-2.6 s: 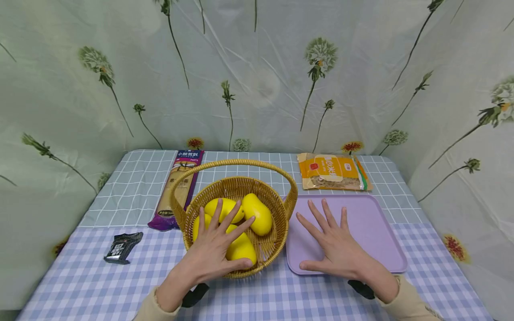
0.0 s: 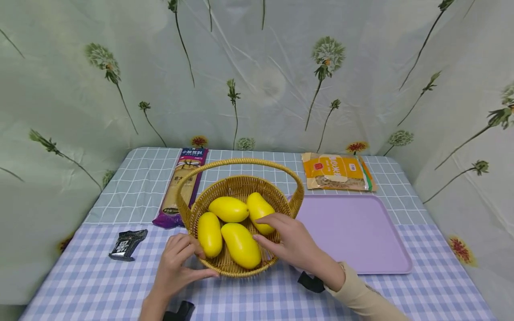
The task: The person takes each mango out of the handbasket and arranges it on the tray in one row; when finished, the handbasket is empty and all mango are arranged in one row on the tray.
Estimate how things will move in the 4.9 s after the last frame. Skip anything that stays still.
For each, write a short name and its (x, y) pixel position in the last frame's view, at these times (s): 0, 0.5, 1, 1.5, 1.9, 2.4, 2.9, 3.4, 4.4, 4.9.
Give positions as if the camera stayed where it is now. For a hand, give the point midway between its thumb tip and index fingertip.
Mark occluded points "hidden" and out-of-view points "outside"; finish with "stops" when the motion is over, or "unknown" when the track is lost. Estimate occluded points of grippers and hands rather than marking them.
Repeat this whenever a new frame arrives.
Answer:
yellow mango: (242, 245) (242, 245) (242, 245) (241, 248) (242, 248) (243, 248) (246, 248) (247, 248) (251, 237) (268, 229)
right hand: (253, 233) (243, 232) (238, 235) (235, 240) (231, 240) (232, 241) (233, 244) (235, 245) (240, 230) (264, 220)

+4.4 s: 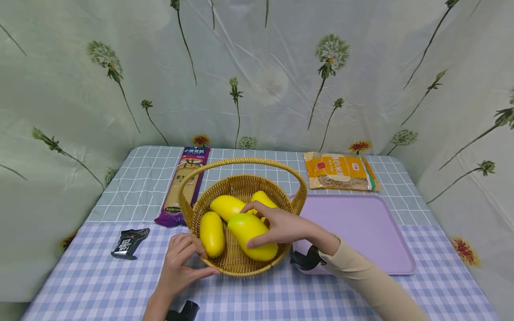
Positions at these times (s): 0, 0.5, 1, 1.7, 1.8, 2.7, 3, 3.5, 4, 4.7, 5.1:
yellow mango: (253, 237) (271, 229) (297, 228) (325, 222) (325, 222) (318, 228) (317, 228) (315, 228) (315, 228) (314, 222) (314, 222)
right hand: (242, 230) (266, 220) (298, 220) (326, 214) (326, 213) (316, 217) (316, 218) (314, 217) (314, 217) (321, 214) (314, 218)

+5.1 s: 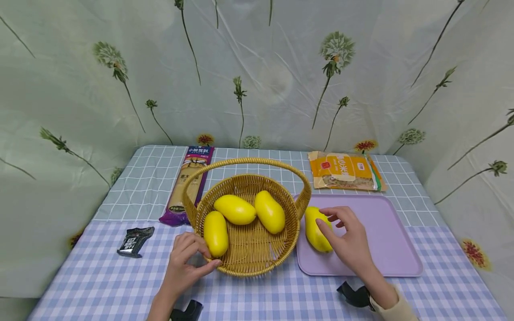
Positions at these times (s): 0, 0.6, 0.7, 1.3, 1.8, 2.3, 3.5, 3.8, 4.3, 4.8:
yellow mango: (270, 212) (270, 212) (270, 212) (270, 212) (268, 213) (269, 212) (268, 214) (266, 213) (262, 212) (260, 211)
right hand: (318, 219) (279, 223) (273, 221) (250, 200) (252, 202) (257, 202) (258, 209) (257, 207) (254, 204) (252, 204)

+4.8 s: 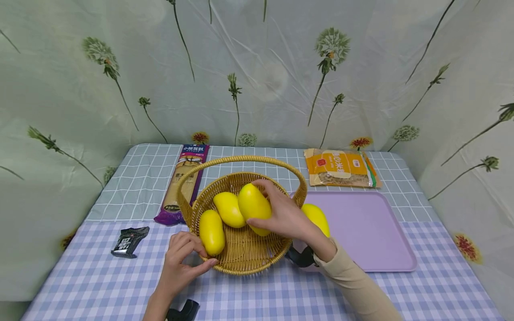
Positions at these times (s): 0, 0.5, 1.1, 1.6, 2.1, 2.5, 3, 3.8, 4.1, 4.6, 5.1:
yellow mango: (255, 210) (259, 211) (268, 219) (293, 226) (323, 232) (341, 228) (347, 219) (342, 224) stops
right hand: (248, 203) (253, 206) (265, 218) (294, 222) (327, 226) (346, 224) (348, 212) (342, 213) (341, 214) (339, 214) (344, 213)

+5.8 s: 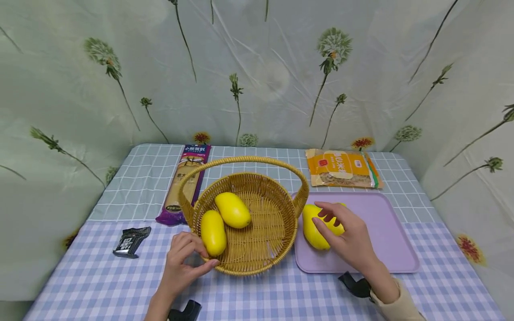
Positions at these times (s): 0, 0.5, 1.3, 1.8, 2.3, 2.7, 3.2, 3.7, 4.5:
right hand: (314, 216) (273, 218) (233, 207) (226, 202) (224, 205) (223, 204) (224, 206) (231, 210) (234, 206)

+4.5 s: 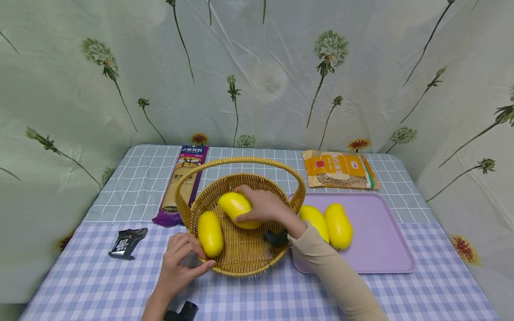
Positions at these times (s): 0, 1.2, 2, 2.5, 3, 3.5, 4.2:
yellow mango: (239, 210) (246, 215) (284, 220) (317, 218) (352, 206) (370, 211) (366, 221)
right hand: (232, 207) (242, 213) (285, 224) (320, 217) (356, 203) (375, 205) (370, 216)

